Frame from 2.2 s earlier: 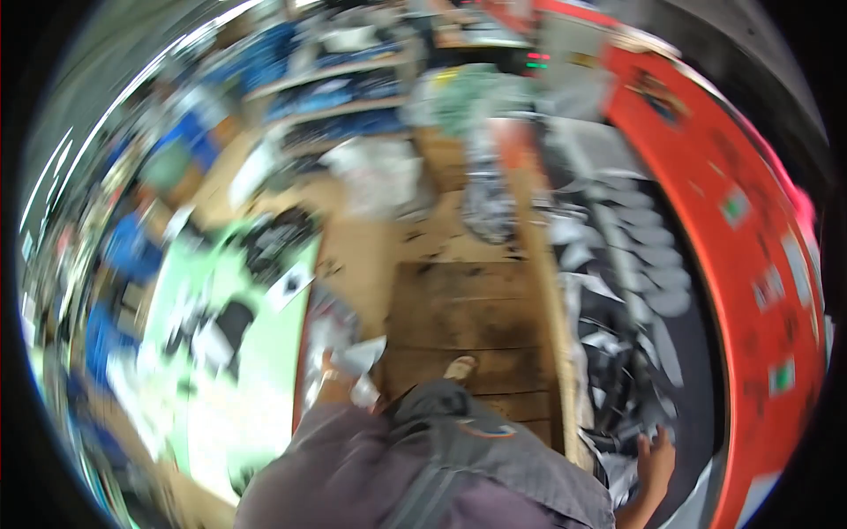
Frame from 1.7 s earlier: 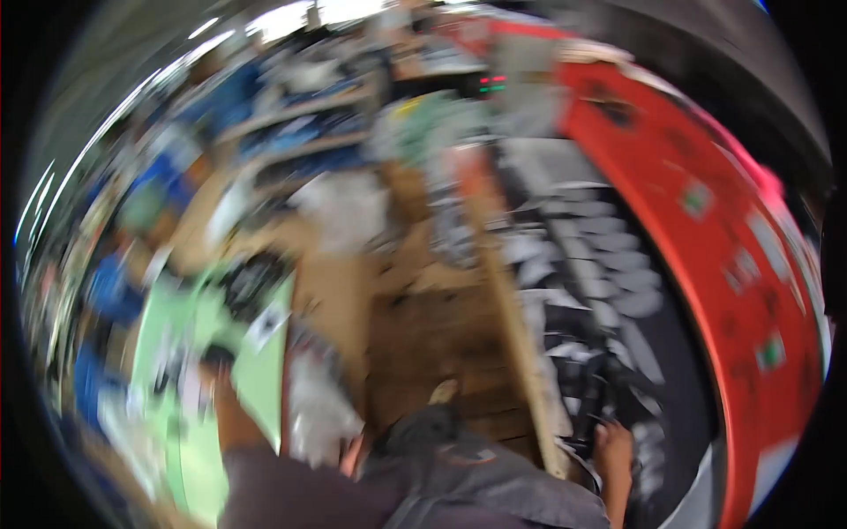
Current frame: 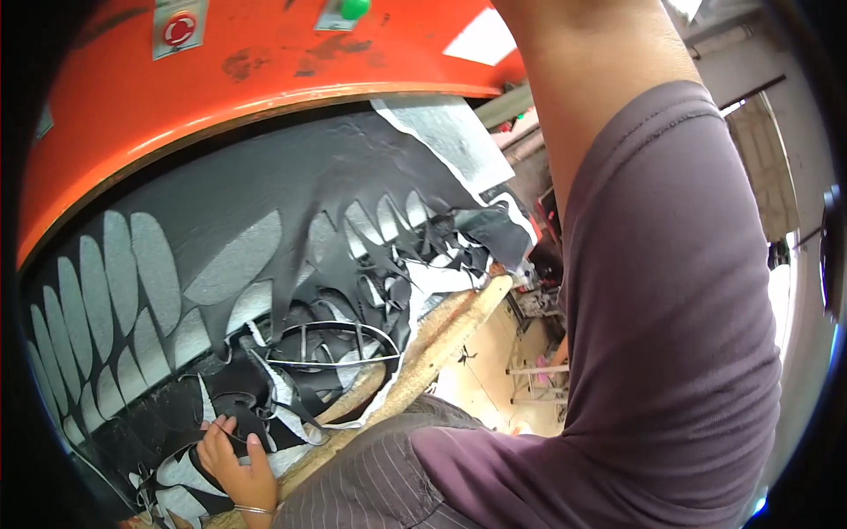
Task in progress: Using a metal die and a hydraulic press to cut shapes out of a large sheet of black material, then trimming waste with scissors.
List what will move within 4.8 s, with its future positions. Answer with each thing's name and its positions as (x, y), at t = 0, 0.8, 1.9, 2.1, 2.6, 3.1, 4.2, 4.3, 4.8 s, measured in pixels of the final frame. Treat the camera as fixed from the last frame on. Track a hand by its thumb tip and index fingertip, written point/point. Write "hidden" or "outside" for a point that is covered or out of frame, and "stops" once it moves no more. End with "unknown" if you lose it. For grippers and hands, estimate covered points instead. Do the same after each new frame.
orange-handled scissors: hidden (597, 188) (516, 269) (530, 305) (519, 323) (501, 321) (486, 227) (486, 229) (474, 231)
large black sheet: (271, 198) (271, 198) (300, 165) (295, 168) (303, 166) (318, 159) (296, 169) (282, 168) (314, 170)
tangle of black and white scraps: (304, 377) (378, 296) (423, 302) (417, 309) (411, 314) (405, 314) (382, 310) (363, 308) (386, 310)
left hand: (251, 442)/(229, 426) (310, 364)/(255, 350) (450, 307)/(453, 291) (450, 304)/(458, 287) (462, 301)/(470, 284) (464, 316)/(476, 303) (475, 266)/(461, 241) (471, 263)/(451, 243) (453, 297)/(436, 300)
right hand: outside (591, 206)/(593, 201) (522, 285)/(524, 273) (534, 311)/(520, 301) (536, 326)/(506, 341) (505, 328)/(499, 340) (491, 236)/(503, 236) (491, 241)/(497, 238) (492, 242)/(474, 244)

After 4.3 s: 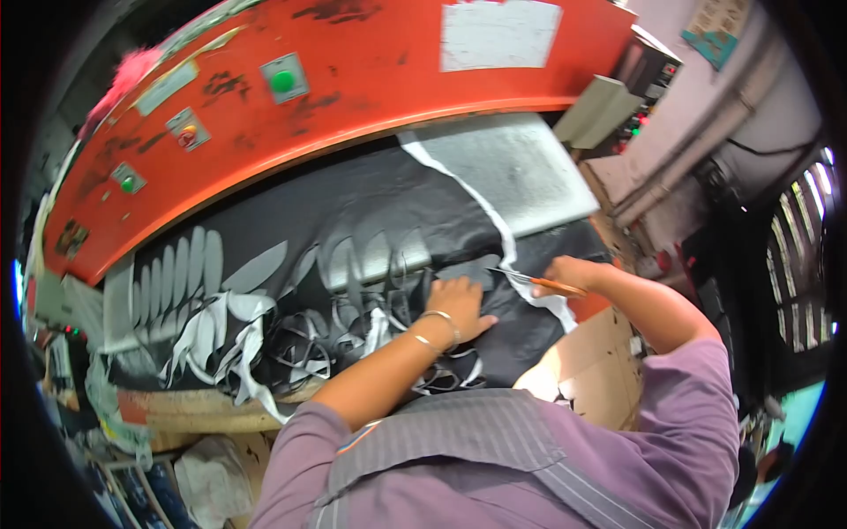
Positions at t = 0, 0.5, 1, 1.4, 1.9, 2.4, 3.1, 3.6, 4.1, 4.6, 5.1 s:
orange-handled scissors: (536, 280) (496, 283) (427, 278) (396, 315) (421, 275) (332, 270) (302, 265) (287, 283) (241, 274) (195, 280) (182, 285)
large black sheet: (318, 212) (310, 217) (308, 213) (301, 218) (297, 219) (279, 222) (272, 229) (260, 232) (256, 223) stops
tangle of black and white scraps: (347, 337) (326, 345) (322, 349) (320, 363) (309, 360) (309, 350) (318, 352) (295, 354) (269, 366) (253, 377) (236, 371)
left hand: (490, 320)/(477, 293) (423, 352)/(405, 350) (442, 378)/(426, 372) (310, 333)/(287, 302) (253, 326)/(245, 317) (294, 285)/(289, 297) (284, 280)/(285, 290) (250, 318)/(250, 328) (206, 357)/(206, 371) (189, 381)/(191, 393) (175, 321)/(154, 313)
right hand: (530, 297)/(558, 292) (498, 300)/(510, 297) (423, 296)/(450, 303) (389, 339)/(418, 316) (412, 305)/(448, 270) (308, 285)/(367, 285) (286, 278)/(328, 285) (264, 298)/(315, 298) (223, 289)/(275, 284) (186, 301)/(217, 278) (178, 304)/(206, 282)

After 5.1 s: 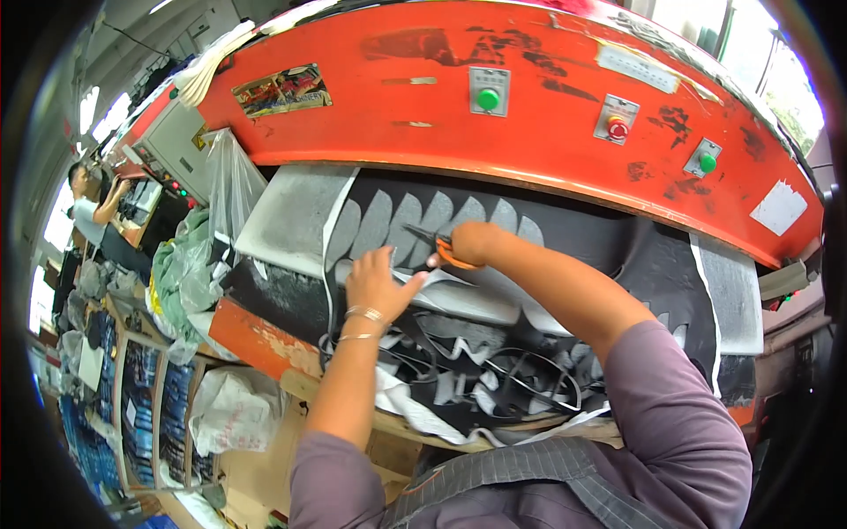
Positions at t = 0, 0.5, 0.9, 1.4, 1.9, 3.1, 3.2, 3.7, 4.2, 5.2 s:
orange-handled scissors: (441, 245) (489, 265) (368, 252) (364, 120) hidden hidden hidden hidden hidden hidden
curved metal cutting die: (529, 381) (529, 381) (529, 381) (529, 381) (529, 381) (648, 375) (654, 384) (664, 389) stops
tangle of black and white scraps: (463, 370) (458, 367) (427, 357) (412, 363) (431, 370) (368, 305) (363, 314) (402, 311) (386, 303) hidden
clear plastic bag: (228, 212) (228, 212) (228, 212) (228, 212) (228, 212) (228, 212) (228, 212) (215, 245) (253, 254) (201, 212)
left hand: (413, 280)/(380, 254) (385, 287)/(374, 287) (331, 323)/(323, 328) (297, 329)/(289, 331) (281, 337)/(271, 320) (297, 291)/(289, 278) (293, 313)/(285, 300) (217, 289)/(214, 286) (214, 289)/(214, 297) (211, 241)/(217, 238)
right hand: (430, 265)/(470, 258) (466, 283)/(517, 272) (345, 272)/(396, 249) (369, 131)/(396, 117) (514, 126)/(517, 100) (652, 388)/(661, 371) (626, 383)/(645, 349) (397, 395)/(407, 320) (357, 365)/(352, 309) (316, 283)/(325, 263)

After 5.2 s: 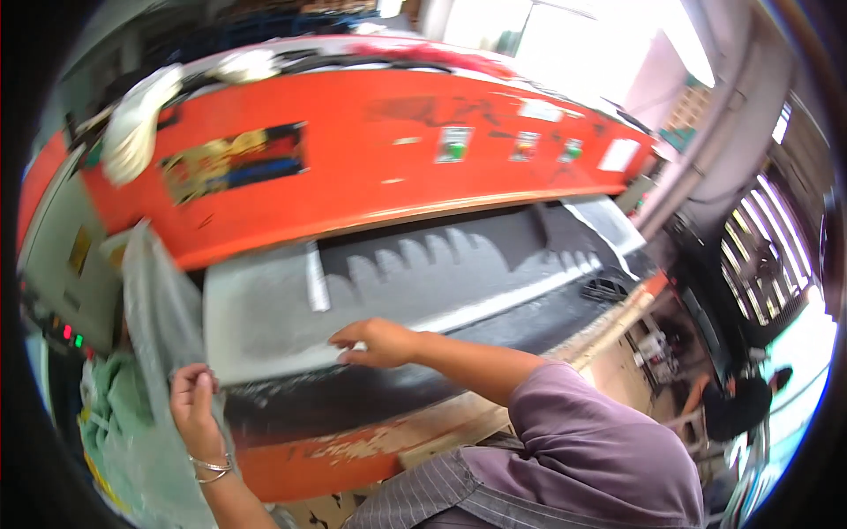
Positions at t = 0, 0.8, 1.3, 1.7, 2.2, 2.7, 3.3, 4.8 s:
curved metal cutting die: (603, 290) (603, 290) (603, 290) (603, 290) (603, 290) (603, 290) (611, 291) (484, 264)
large black sheet: (496, 235) (499, 243) (497, 245) (503, 264) (510, 274) (478, 281) stops
clear plastic bag: (165, 344) (188, 381) stops
left hand: (200, 378)/(203, 371) (298, 273)/(298, 283) (292, 292)/(285, 303) (328, 346)/(317, 357) (340, 373)/(331, 384) (408, 290)/(382, 284) (512, 268)/(494, 250) (305, 344)/(299, 342)
right hand: (347, 363)/(336, 343) (589, 256)/(599, 252) (616, 235)/(624, 230) (628, 272)/(635, 267) (631, 288)/(634, 289) (622, 318)/(624, 309) (602, 306)/(602, 293) (512, 268)/(502, 246)

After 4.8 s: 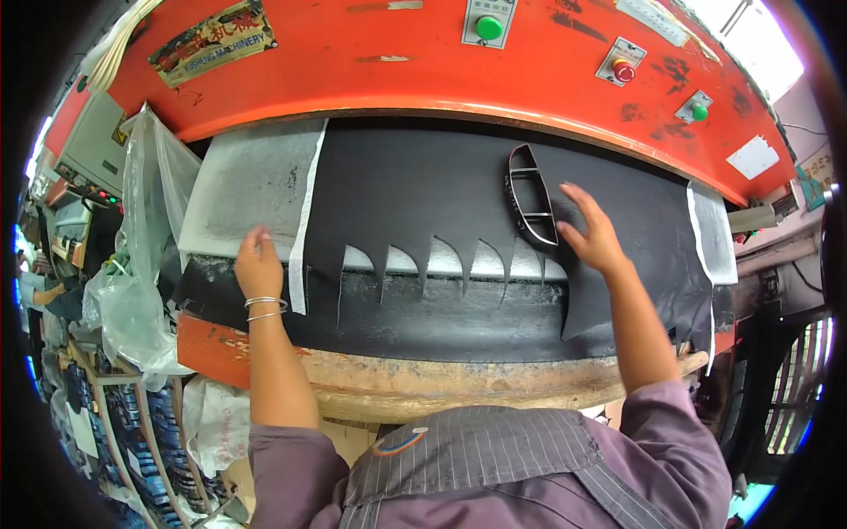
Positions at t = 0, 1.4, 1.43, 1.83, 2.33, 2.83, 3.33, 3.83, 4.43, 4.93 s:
curved metal cutting die: (531, 196) (531, 196) (531, 196) (531, 196) (531, 196) (520, 257) (485, 266) (490, 269) (536, 411) (524, 385)
left hand: (267, 231)/(268, 226) (505, 154)/(500, 158) (516, 153)/(507, 159) (488, 336)/(466, 344) (478, 398)/(475, 391) (471, 334)/(473, 316) (444, 308)/(440, 260) (444, 312)/(451, 263) (540, 353)/(526, 355) (428, 457)/(422, 451)
right hand: (560, 230)/(559, 195) (746, 201)/(757, 196) (760, 199)/(773, 199) (631, 300)/(653, 267) (488, 403)/(493, 386) (498, 298)/(532, 269) (468, 317)/(500, 270) (479, 328)/(508, 289) (787, 281)/(794, 274) (457, 467)/(463, 440)

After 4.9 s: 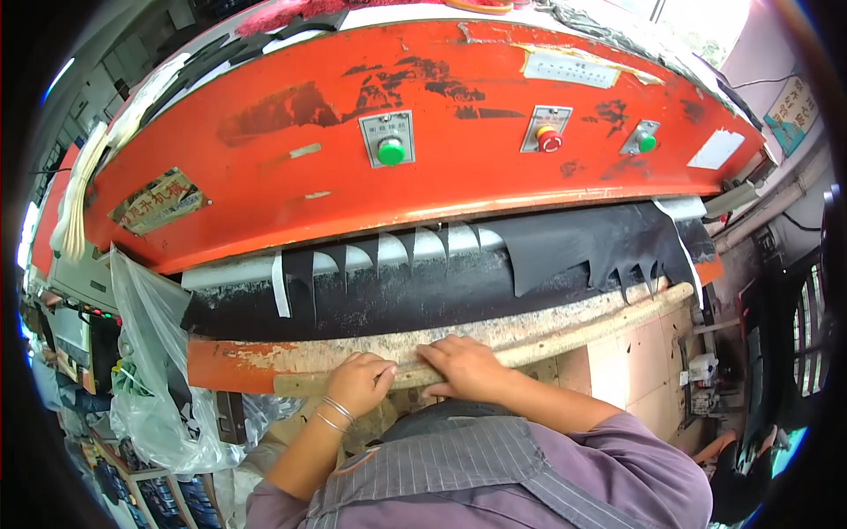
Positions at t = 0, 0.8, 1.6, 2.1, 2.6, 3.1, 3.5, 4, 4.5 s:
curved metal cutting die: (438, 210) (435, 217) (406, 206) (397, 222) (397, 242) (398, 265) (399, 285) (370, 308) (374, 311)
left hand: (395, 367)/(391, 368) (368, 281)/(355, 253) (375, 253)/(377, 214) (373, 228)/(374, 209) (400, 265)/(383, 277) (387, 393)/(384, 392) (382, 366)/(378, 346) (345, 331)/(331, 289) (342, 336)/(337, 291)
right hand: (430, 388)/(429, 349) (434, 254)/(457, 236) (403, 263)/(421, 229) (455, 206)/(491, 177) (609, 175)/(638, 164) (405, 406)/(405, 393) (393, 318)/(427, 288) (367, 345)/(395, 306) (382, 364)/(397, 320)

